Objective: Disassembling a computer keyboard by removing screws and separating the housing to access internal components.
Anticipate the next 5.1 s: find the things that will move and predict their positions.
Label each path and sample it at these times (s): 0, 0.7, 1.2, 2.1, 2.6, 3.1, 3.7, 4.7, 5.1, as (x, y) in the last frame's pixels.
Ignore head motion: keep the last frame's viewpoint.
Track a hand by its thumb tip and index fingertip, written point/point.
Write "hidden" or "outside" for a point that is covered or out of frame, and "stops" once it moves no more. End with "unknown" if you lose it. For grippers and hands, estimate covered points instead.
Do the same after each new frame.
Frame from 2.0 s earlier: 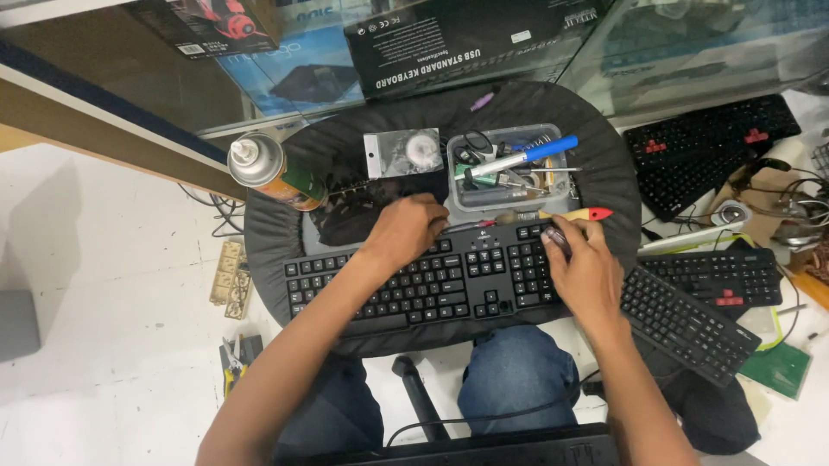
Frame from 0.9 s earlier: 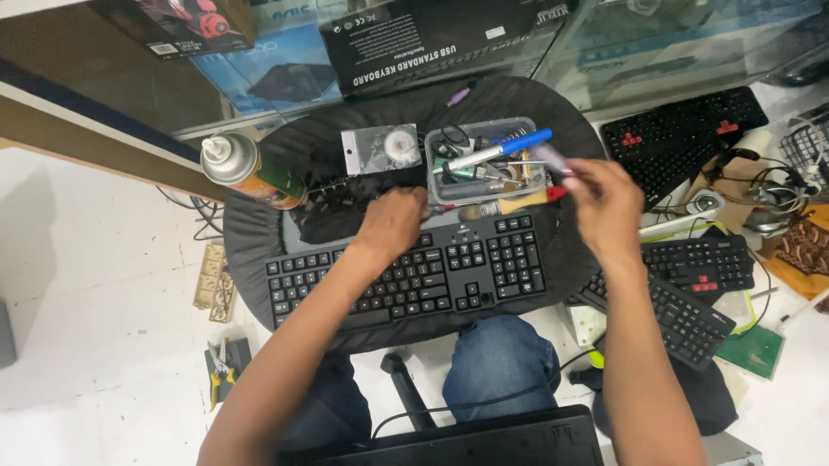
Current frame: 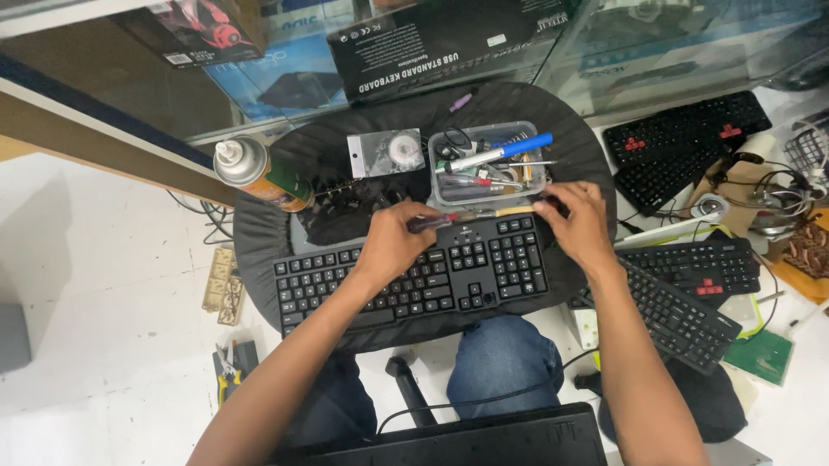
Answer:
black keyboard with a white label on its underside: (447, 440) (447, 440) (447, 440) (447, 440) (447, 440) (447, 440) (430, 441) (441, 450) (438, 461)
screwdriver with a clear handle and red collar: (438, 221) (394, 227) (397, 231) (346, 246) (330, 259) (338, 390) (570, 445) (460, 439) (459, 442)
small wooden paintbrush with a red tip: (513, 210) (529, 208) (537, 207) stops
left hand: (433, 234)/(441, 220) (391, 233)/(389, 217) (399, 235)/(396, 222) (342, 254)/(337, 243) (315, 269)/(317, 257) (335, 381)/(335, 373) outside outside/(425, 442) outside/(425, 439)
right hand: (537, 209)/(542, 193) (566, 200)/(560, 195) (480, 225)/(478, 210) (472, 218)/(463, 218) (492, 215)/(481, 209) (476, 367)/(464, 335) (585, 448)/(577, 404) (462, 436)/(487, 405) (451, 437)/(480, 407)

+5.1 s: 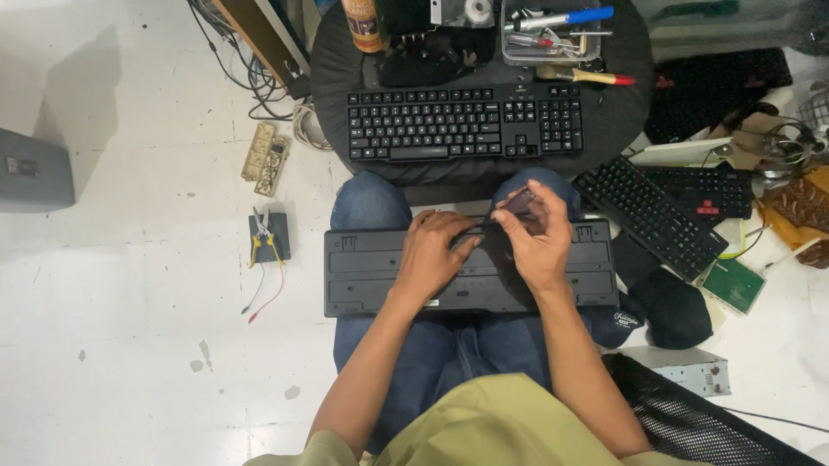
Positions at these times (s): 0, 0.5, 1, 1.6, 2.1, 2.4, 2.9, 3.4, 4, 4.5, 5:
screwdriver with a clear handle and red collar: (512, 206) (518, 207) (519, 212) (493, 221) (484, 228) (498, 236) (552, 204) (517, 217) (510, 218) (499, 215) (490, 216)
left hand: (478, 239)/(476, 222) (486, 238)/(485, 234) (456, 220)/(460, 216) (454, 217)/(452, 215) (453, 218)/(480, 201) (480, 235)/(513, 210) (419, 214)/(450, 189) (475, 240)/(482, 226) (477, 239)/(479, 224) (476, 242)/(479, 226) (476, 229)/(486, 220)
right hand: (501, 212)/(533, 181) (510, 212)/(549, 180) (526, 209)/(552, 196) (506, 217)/(529, 211) (494, 225)/(508, 216) (491, 230)/(491, 231) (551, 203)/(596, 178) (512, 220)/(540, 193) (507, 220)/(525, 195) (483, 213)/(486, 200) (480, 212)/(480, 207)

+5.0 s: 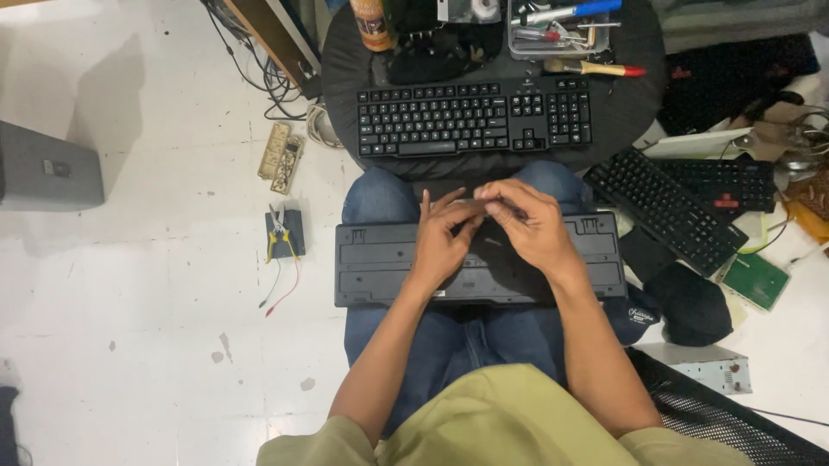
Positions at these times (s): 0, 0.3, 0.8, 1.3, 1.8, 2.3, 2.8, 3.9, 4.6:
screwdriver with a clear handle and red collar: (492, 205) (491, 205) (487, 206) (477, 208) (481, 204) (499, 197) (494, 209) (666, 244) (665, 232)
left hand: (480, 219)/(490, 210) (490, 219)/(492, 199) (498, 215)/(493, 201) (493, 212)/(495, 200) (505, 213)/(497, 195) (490, 227)/(492, 209) (487, 223)/(489, 221) (452, 309)/(416, 219) (335, 289)/(323, 258)
right hand: (482, 201)/(482, 197) (484, 201)/(483, 190) (485, 202)/(479, 190) (474, 206)/(472, 183) (487, 201)/(483, 184) (494, 205)/(490, 179) (494, 217)/(491, 190) (687, 247)/(731, 233) (694, 232)/(715, 207)

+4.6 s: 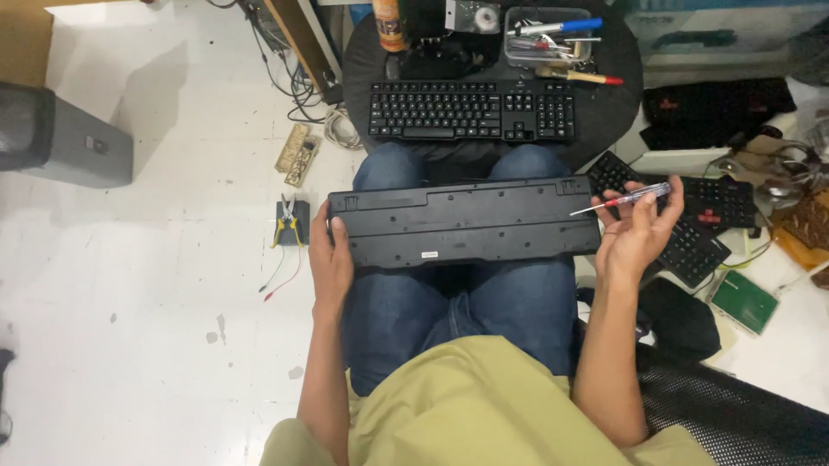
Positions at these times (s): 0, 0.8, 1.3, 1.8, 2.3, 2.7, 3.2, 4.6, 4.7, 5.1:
black keyboard with a white label on its underside: (464, 223) (450, 236) (465, 229) (462, 231) (462, 235) (459, 233) (462, 231) (466, 224) stops
screwdriver with a clear handle and red collar: (630, 198) (595, 177) (426, 183) (335, 194) (316, 206) (318, 202) (303, 197) hidden hidden hidden
left hand: (334, 220)/(327, 202) (311, 219)/(309, 206) (326, 223)/(320, 202) (333, 219)/(323, 199) (334, 221)/(324, 201) (335, 220)/(326, 198) (337, 222)/(325, 198) (342, 216)/(340, 206) stops
right hand: (651, 191)/(674, 178) (592, 177)/(644, 148) (421, 194)/(450, 146) (335, 198)/(335, 168) (319, 210)/(303, 186) (321, 203)/(306, 190) (306, 190)/(287, 182) (307, 196)/(289, 188) (307, 194)/(287, 186) (315, 196)/(298, 182)

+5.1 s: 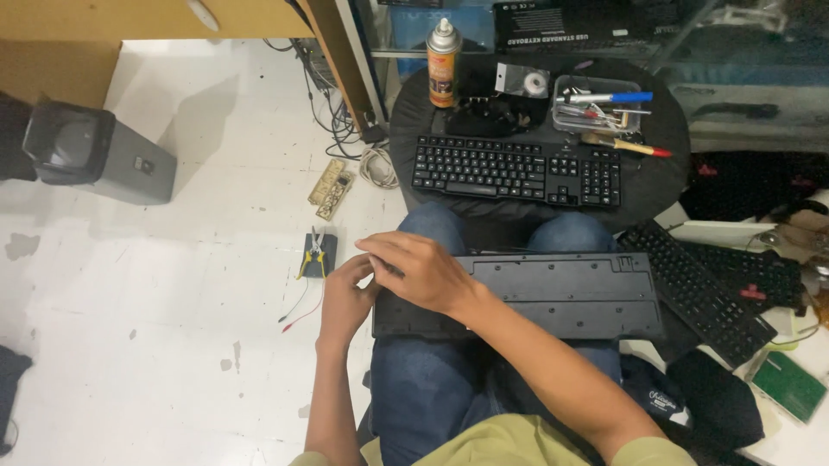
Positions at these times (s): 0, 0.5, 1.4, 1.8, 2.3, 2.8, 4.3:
screwdriver with a clear handle and red collar: hidden hidden (671, 251) (667, 270) (669, 276) (479, 263) (397, 269)
left hand: (388, 271)/(391, 268) (379, 271)/(382, 265) (496, 261)/(496, 261) (509, 266)/(513, 265) (389, 265)/(391, 265) (394, 296)/(375, 266) (389, 295)/(378, 264)
right hand: (368, 262)/(355, 248) (367, 266)/(356, 248) (711, 240)/(729, 220) (705, 256)/(720, 232) (701, 270)/(713, 251) (475, 274)/(504, 228) (396, 278)/(397, 246)

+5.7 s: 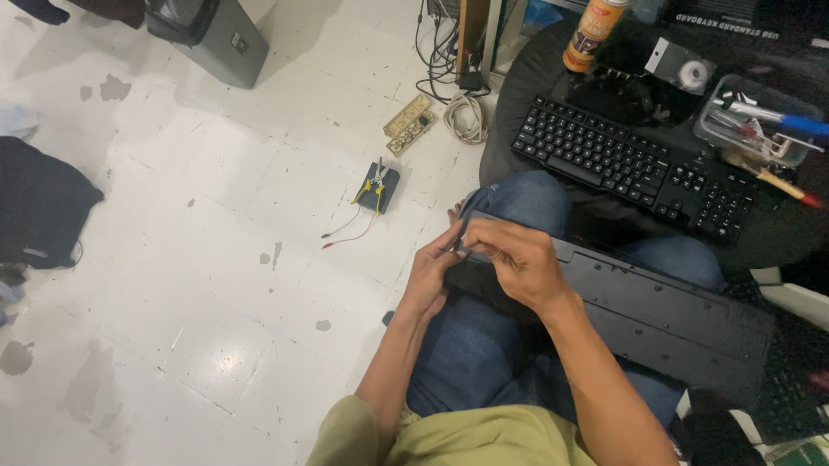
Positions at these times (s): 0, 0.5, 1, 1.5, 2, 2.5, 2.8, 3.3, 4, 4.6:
screwdriver with a clear handle and red collar: (466, 242) (467, 244) (473, 241) (478, 239) (470, 241) (467, 244) (458, 244) (474, 240) (468, 236) (445, 255)
left hand: (463, 253)/(460, 217) (463, 253)/(467, 219) (477, 247)/(478, 249) (461, 251)/(463, 218) (462, 250)/(463, 217) (458, 251)/(460, 217) (469, 255)/(473, 241) (452, 254)/(470, 232) (448, 247)/(468, 239) (461, 256)/(468, 255)
right hand: (471, 235)/(459, 235) (463, 243)/(454, 233) (471, 240)/(464, 232) (486, 235)/(470, 219) (478, 240)/(461, 222) (473, 236)/(454, 219) (468, 246)/(454, 235) (486, 245)/(458, 236) (476, 244)/(473, 241) (589, 244)/(611, 189)

